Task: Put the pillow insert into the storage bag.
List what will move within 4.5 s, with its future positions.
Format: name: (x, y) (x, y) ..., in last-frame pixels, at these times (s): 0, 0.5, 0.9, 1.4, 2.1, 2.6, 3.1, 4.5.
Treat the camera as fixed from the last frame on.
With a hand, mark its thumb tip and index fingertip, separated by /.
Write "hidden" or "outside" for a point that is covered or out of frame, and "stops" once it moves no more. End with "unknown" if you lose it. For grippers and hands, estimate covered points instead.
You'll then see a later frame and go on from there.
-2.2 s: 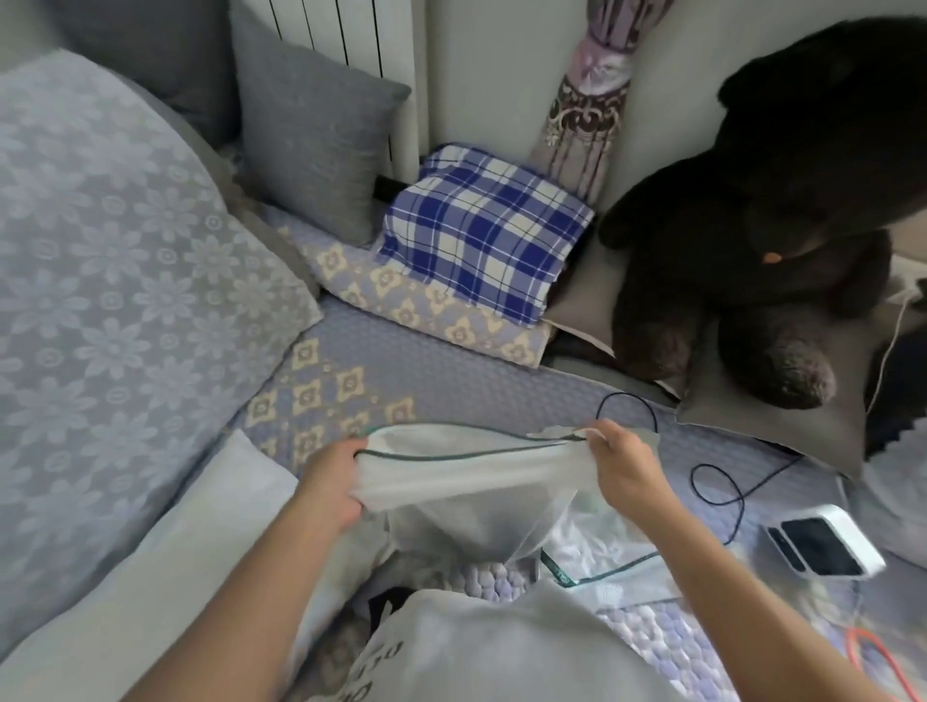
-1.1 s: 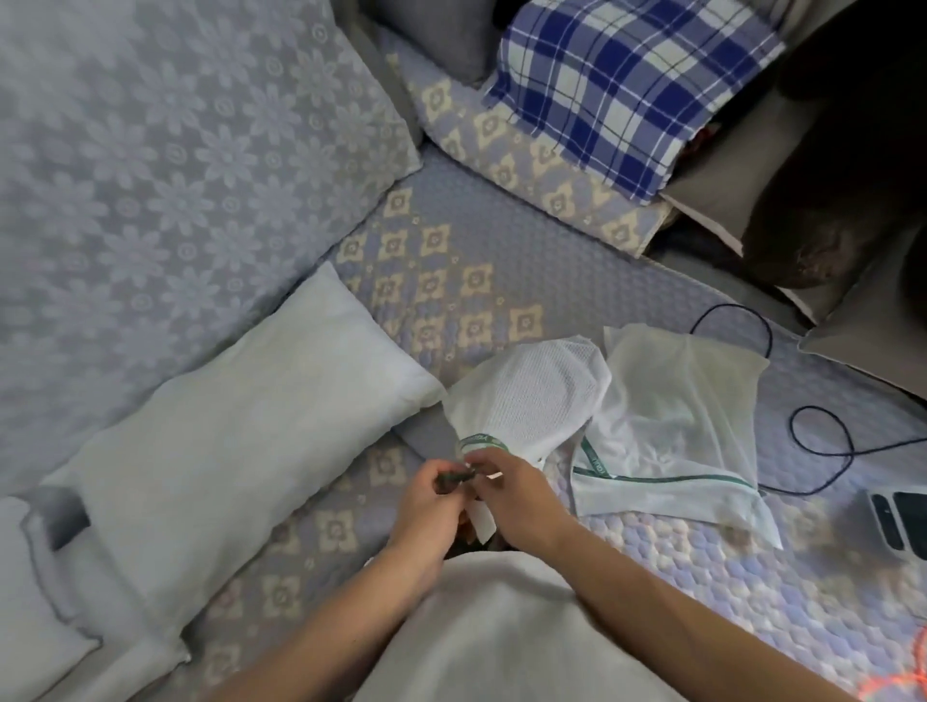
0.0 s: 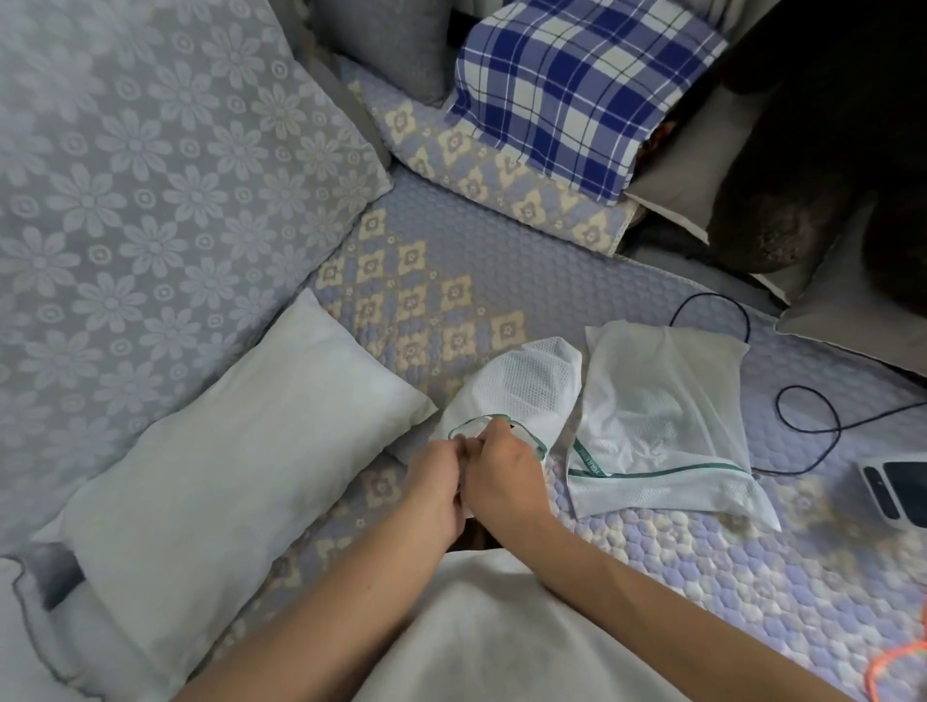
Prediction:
white coarse-mesh zip bag: (514, 398) (502, 443) (492, 440) (469, 438) (186, 673) hidden hidden hidden
white fine-mesh zip bag: (663, 420) (663, 420) (663, 420) (668, 401) (309, 657) hidden hidden hidden
left hand: (473, 446)/(479, 449) (399, 410)/(412, 414) (419, 425)/(426, 418) (403, 433)/(405, 441) (223, 518)/(238, 543) outside unknown
right hand: (472, 437)/(484, 447) (632, 470)/(636, 485) (616, 514)/(592, 499) (622, 455)/(609, 452) (388, 415)/(341, 436) unknown

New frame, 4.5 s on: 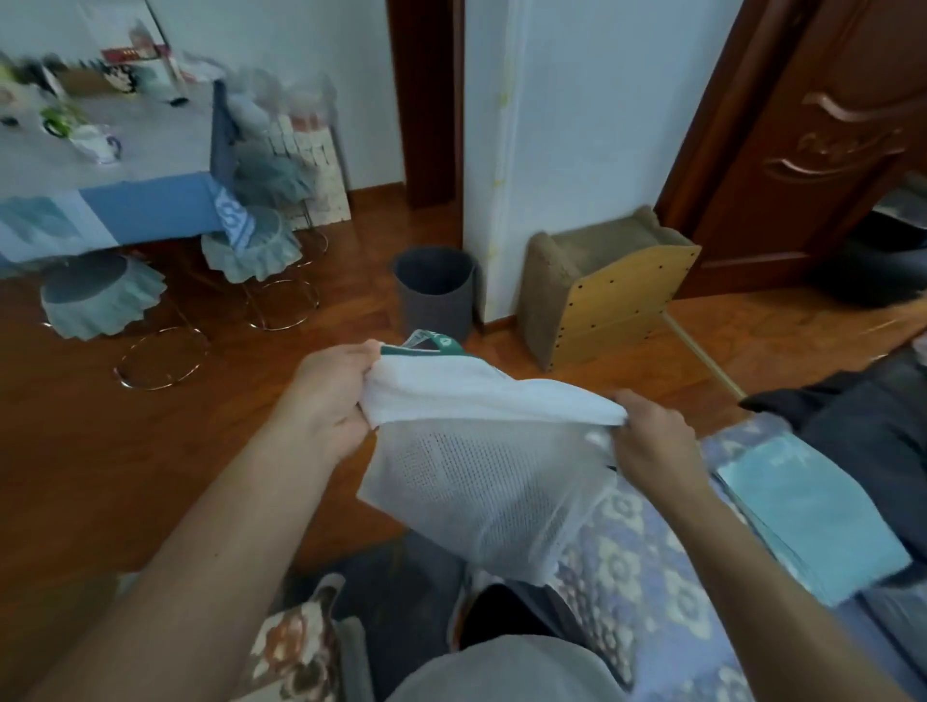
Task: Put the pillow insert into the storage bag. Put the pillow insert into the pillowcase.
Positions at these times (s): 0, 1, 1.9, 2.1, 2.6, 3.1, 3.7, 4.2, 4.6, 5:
white coarse-mesh zip bag: (485, 463) (375, 184) (426, 231) (420, 238) (432, 237) (426, 178) hidden hidden hidden hidden
left hand: (382, 348)/(391, 348) (383, 191)/(386, 187) (431, 240)/(430, 240) (435, 243)/(432, 247) (421, 250)/(424, 255) (449, 204)/(447, 207) (499, 338)/(493, 342) (717, 555)/(714, 561) outside outside
right hand: (619, 429)/(607, 430) (396, 159)/(396, 155) (444, 240)/(442, 240) (439, 247)/(437, 247) (431, 253)/(430, 254) (447, 233)/(450, 236) (453, 460)/(456, 451) outside outside outside

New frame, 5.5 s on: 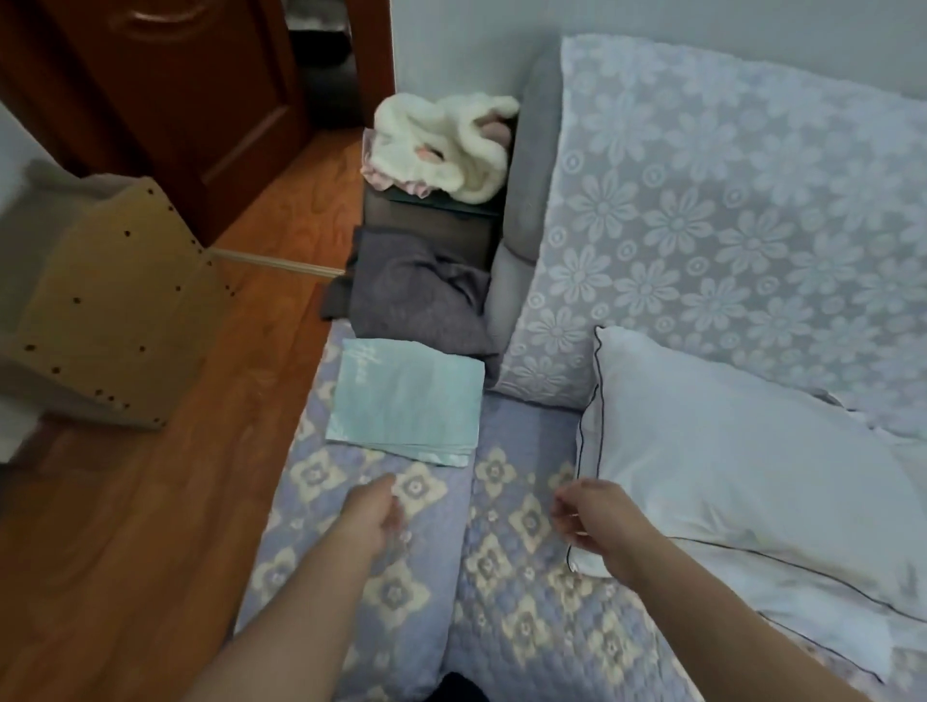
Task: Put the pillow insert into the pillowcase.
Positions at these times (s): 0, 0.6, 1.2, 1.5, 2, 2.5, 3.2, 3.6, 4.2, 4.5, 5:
folded teal cloth: (407, 400) (338, 537) (321, 520) stops
dark gray pillowcase: (417, 297) (421, 323) (448, 397) (631, 557) (838, 527) (886, 649) outside (902, 650) outside (864, 467) (789, 472)
left hand: (395, 482)/(401, 490) (293, 564)/(283, 577) (392, 467)/(371, 460) (561, 499)/(557, 441) outside outside outside (821, 661)/(878, 668) (864, 620)/(868, 624) (901, 452)/(841, 373) (677, 565)/(662, 568)
right hand: (563, 498)/(557, 503) (460, 376)/(461, 382) (498, 422)/(482, 425) (678, 467)/(658, 461) outside outside outside outside outside outside (922, 655)/(906, 648)

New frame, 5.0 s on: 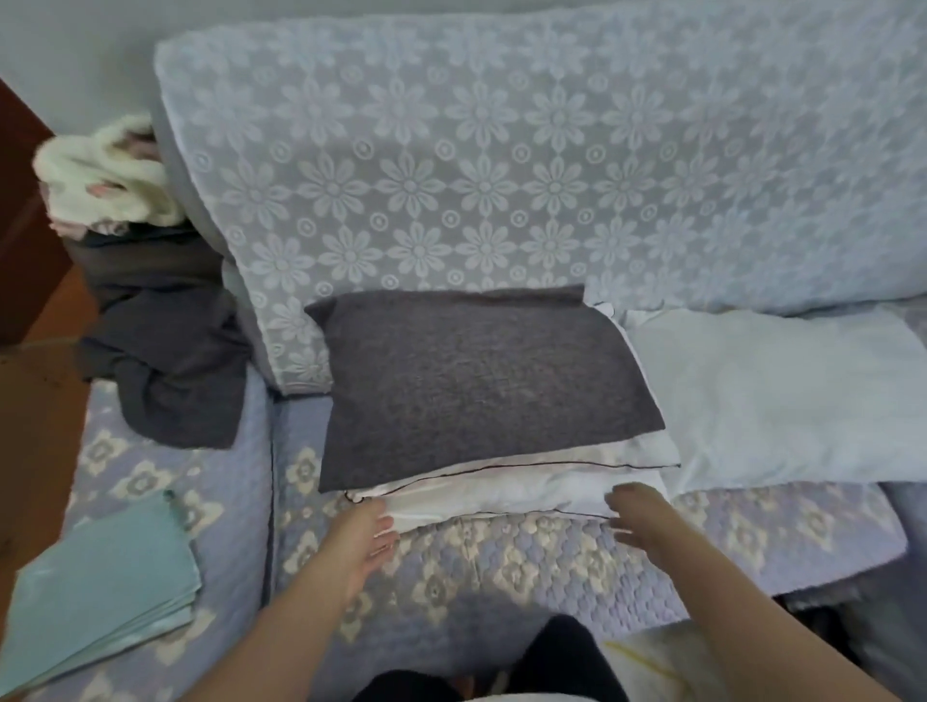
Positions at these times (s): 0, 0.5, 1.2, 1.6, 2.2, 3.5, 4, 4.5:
dark gray pillowcase: (485, 384) (486, 369) (615, 396) (592, 434) (619, 443) (578, 472) (582, 471) (571, 507)
left hand: (387, 504)/(390, 510) (383, 445)/(390, 444) (481, 275)/(511, 254) (559, 347)/(597, 345) (629, 359)/(618, 352) (586, 435)/(581, 476) (568, 449)/(532, 473) (586, 496)/(543, 519)
right hand: (608, 502)/(611, 500) (604, 404)/(592, 405) (679, 296)/(664, 294) (630, 389)/(654, 348) (612, 364)/(641, 373) (602, 380)/(617, 397) (657, 387)/(671, 396) (576, 510)/(549, 489)

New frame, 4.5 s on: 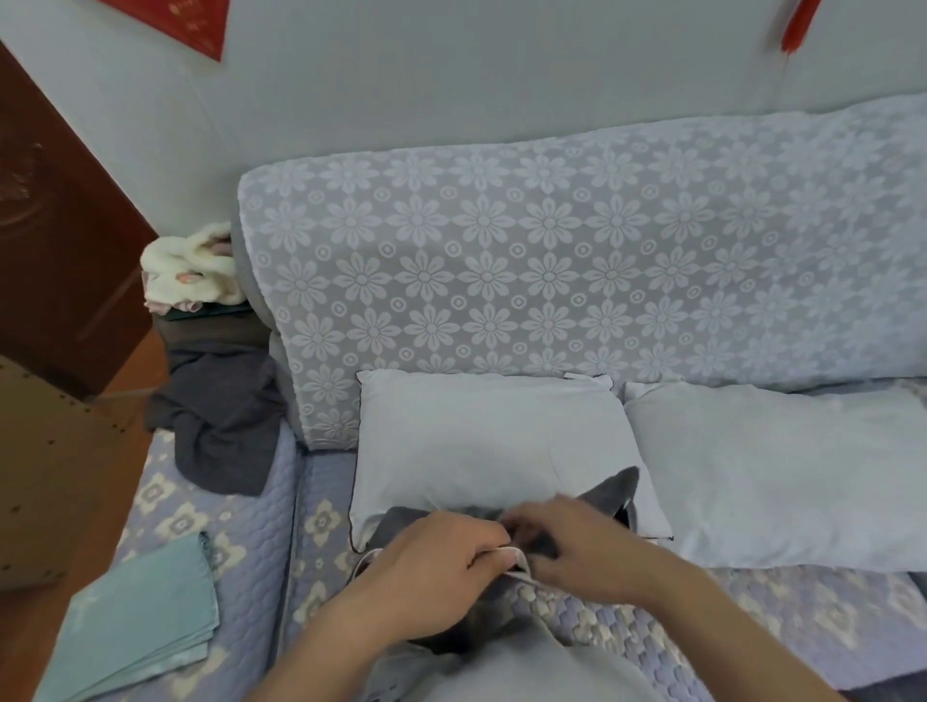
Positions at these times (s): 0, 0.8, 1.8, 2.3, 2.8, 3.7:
dark gray pillowcase: (514, 557) (541, 529) (491, 308) (499, 420) (497, 444) (465, 494)
white pillow insert with dark piping: (492, 441) (492, 441) (492, 441) (492, 441) (516, 497) (469, 593)
white pillow insert with dark piping: (513, 560) (513, 560) (513, 560) (513, 560) (564, 555) (518, 651)
left hand: (519, 546)/(483, 563) (315, 527)/(320, 522) (215, 325)/(217, 303) (377, 480)/(361, 482) (389, 539)/(390, 542) (272, 528)/(284, 520)
right hand: (522, 561)/(504, 542) (718, 460)/(694, 413) (768, 292)/(770, 249) (628, 487)/(631, 493) (618, 524)/(614, 532) (648, 469)/(640, 435)

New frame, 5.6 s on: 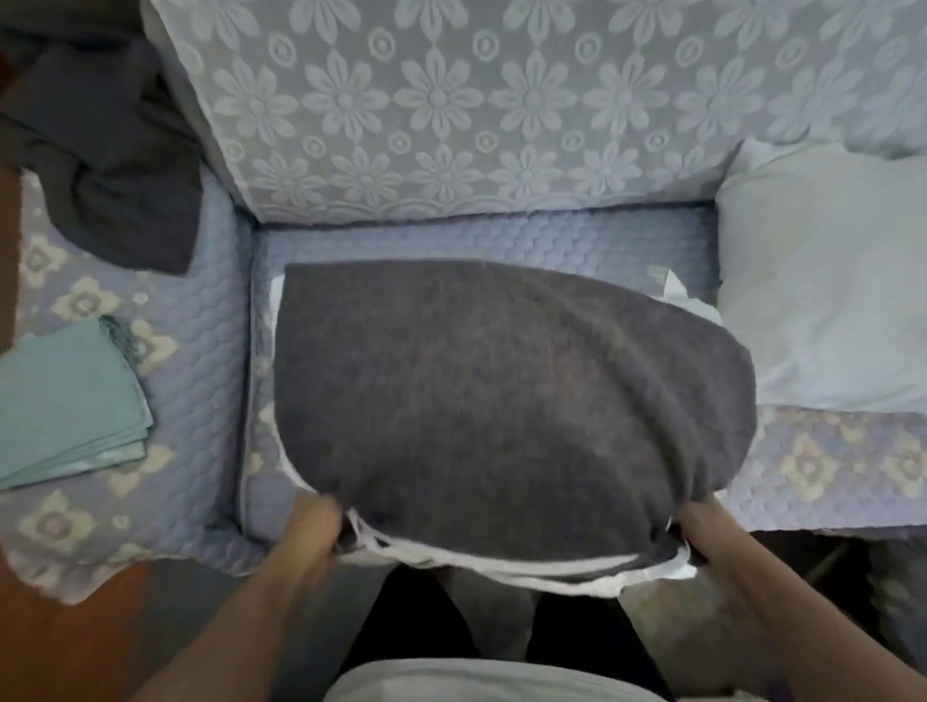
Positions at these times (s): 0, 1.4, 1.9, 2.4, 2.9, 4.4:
dark gray pillowcase: (507, 405) (482, 239) (521, 252) (544, 347) hidden hidden
left hand: (336, 494)/(341, 502) (364, 299)/(344, 278) (224, 302)/(246, 285) (347, 266)/(346, 223) unknown
right hand: (654, 507)/(663, 511) outside outside (532, 237)/(447, 189) unknown

